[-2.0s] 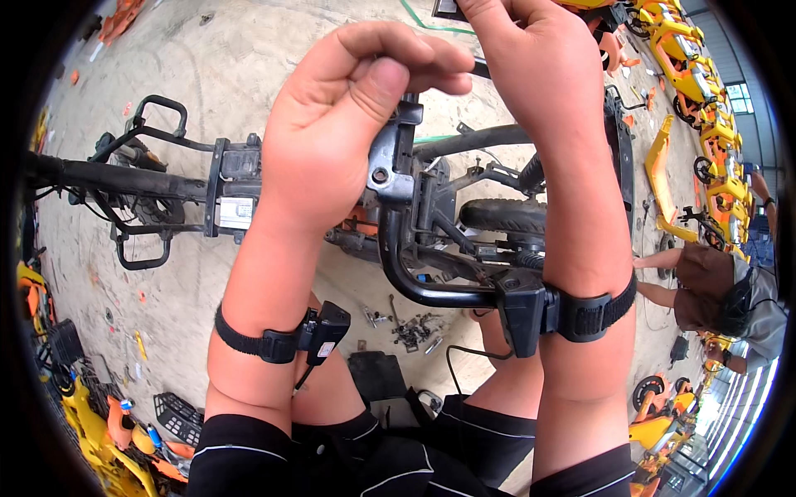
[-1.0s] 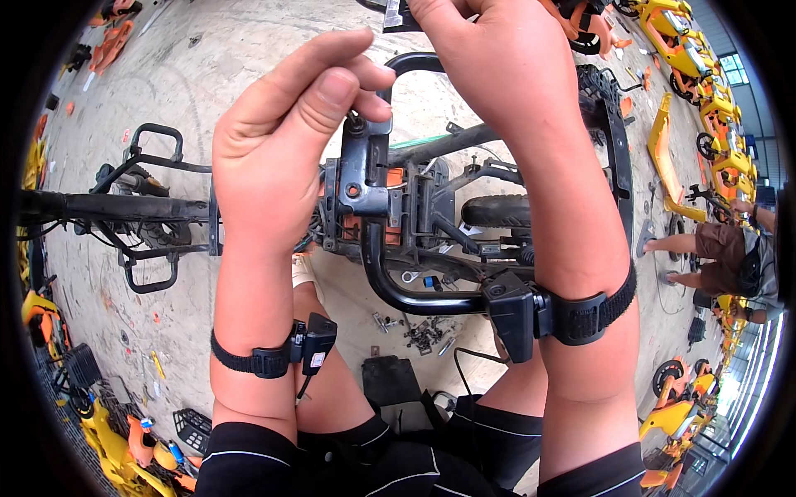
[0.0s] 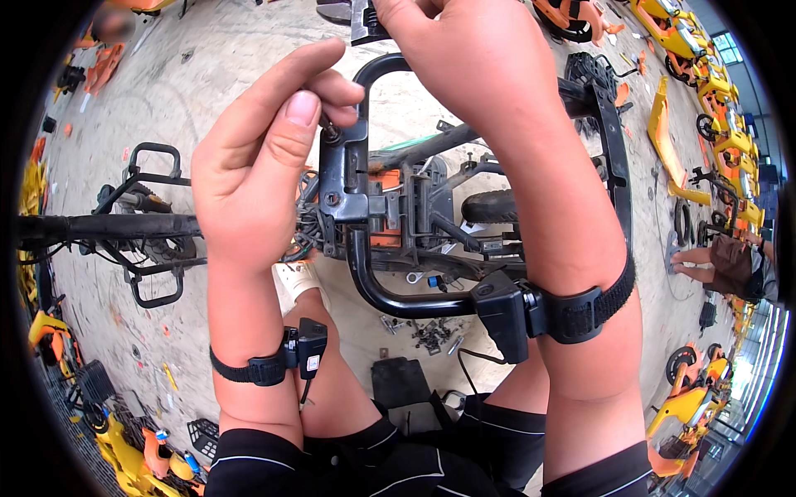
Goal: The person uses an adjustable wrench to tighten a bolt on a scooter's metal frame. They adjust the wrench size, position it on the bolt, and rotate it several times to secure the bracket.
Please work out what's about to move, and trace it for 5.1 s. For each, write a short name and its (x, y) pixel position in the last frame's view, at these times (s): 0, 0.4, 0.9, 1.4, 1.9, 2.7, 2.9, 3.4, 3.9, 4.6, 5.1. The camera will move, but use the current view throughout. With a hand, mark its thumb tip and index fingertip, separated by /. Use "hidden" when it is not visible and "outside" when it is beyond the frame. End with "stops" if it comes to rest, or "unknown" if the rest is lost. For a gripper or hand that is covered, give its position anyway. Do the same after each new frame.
adjustable wrench: (371, 19) (370, 19) (387, 52) (404, 87) (382, 109) (392, 105) (394, 104) (405, 122) (421, 168) (398, 153) (423, 209)
small metal hex bit: (327, 123) (309, 96) (315, 107) (320, 106) (326, 101) (349, 101) (352, 100) (369, 106) (363, 95) (373, 97) (371, 98)
left hand: (314, 103)/(334, 47) (322, 106)/(330, 57) (330, 123)/(342, 104) (335, 122)/(346, 101) (336, 123)/(350, 94) (352, 122)/(366, 107) (352, 122)/(366, 107) (361, 127)/(367, 107) (355, 121)/(368, 99) (361, 129)/(373, 105) (350, 124)/(372, 104)
right hand: outside/(436, 30) outside/(436, 29) (362, 10)/(423, 59) (372, 50)/(431, 83) (359, 86)/(413, 101) (382, 98)/(435, 115) (382, 96)/(440, 117) (382, 125)/(469, 142) (374, 118)/(427, 195) (352, 113)/(450, 189) (439, 238)/(418, 279)

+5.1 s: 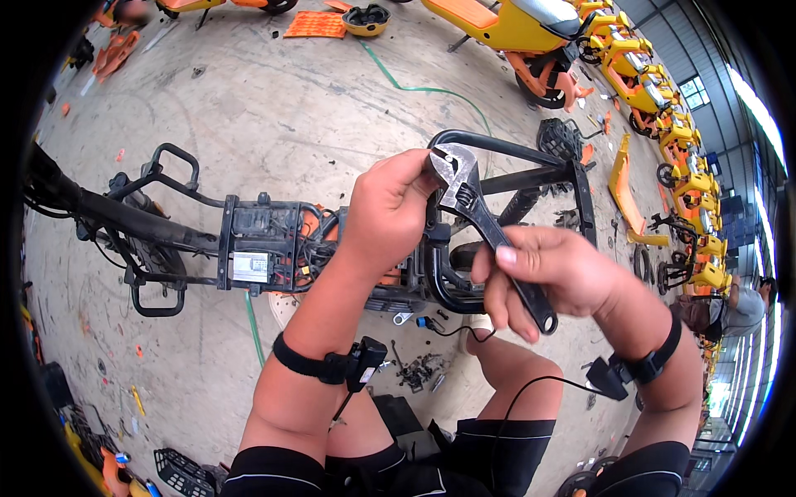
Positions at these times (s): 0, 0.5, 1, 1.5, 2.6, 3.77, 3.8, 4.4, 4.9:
adjustable wrench: (491, 232) (387, 242) (344, 195) (343, 174) (345, 150) (466, 100) (467, 98) (440, 94) (420, 96)
small metal hex bit: (448, 159) hidden hidden hidden hidden (437, 164) (434, 162) (428, 162) hidden
left hand: (429, 174)/(448, 163) (436, 169)/(445, 167) (424, 175)/(439, 167) (445, 180)/(454, 173) (424, 150)/(426, 130) (412, 142)/(434, 132) (410, 144)/(432, 132) (422, 144)/(423, 126) (431, 135)/(437, 145)
right hand: (503, 248)/(483, 278) (353, 253)/(323, 269) (303, 181)/(265, 198) (280, 167)/(268, 184) (313, 150)/(349, 127) (461, 58)/(458, 72) (465, 57)/(460, 71) (461, 23)/(429, 39) (441, 39)/(405, 39)

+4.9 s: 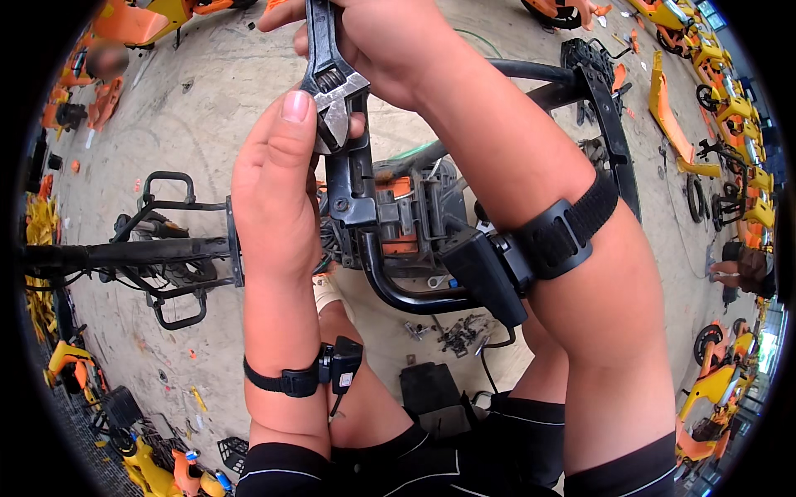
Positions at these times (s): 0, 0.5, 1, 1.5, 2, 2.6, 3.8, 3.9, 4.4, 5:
adjustable wrench: (322, 43) (330, 41) (322, 44) (338, 69) (350, 78) (389, 55) (265, 91) (271, 123) (294, 210) (303, 190)
small metal hex bit: hidden hidden hidden hidden hidden (337, 108) (190, 148) (196, 152) (228, 172) (274, 199)
left hand: (295, 94)/(344, 96) (297, 86)/(350, 94) (292, 99)/(341, 97) (292, 98)/(341, 81) (298, 101)/(333, 77) (321, 114)/(334, 84) (193, 166)/(191, 139) (186, 170)/(189, 139) (243, 221)/(260, 200) (259, 201)/(264, 180)
right hand: outside outside/(295, 1) outside/(276, 16) outside/(310, 7) (347, 6)/(330, 16) outside (364, 0)/(330, 36) (356, 67)/(331, 72) (289, 210)/(339, 224) (299, 197)/(345, 202)

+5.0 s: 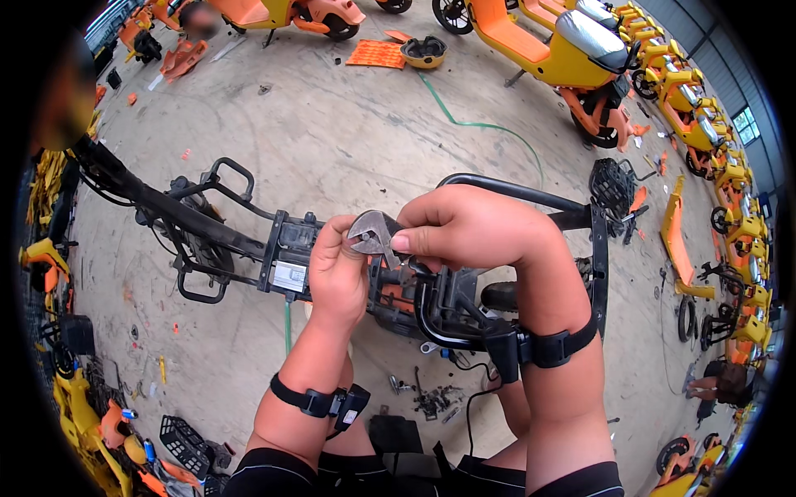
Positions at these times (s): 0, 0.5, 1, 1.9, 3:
adjustable wrench: (396, 241) (401, 249) (404, 247) (400, 239) (431, 195)
left hand: (354, 234)/(361, 221) (361, 238)/(366, 224) (363, 235)/(368, 219) (359, 230)/(364, 212) (363, 221)/(377, 201)
right hand: (395, 245)/(418, 258) (403, 252)/(412, 261) (408, 248)/(420, 258) (392, 254)/(424, 254) (419, 186)/(447, 221)

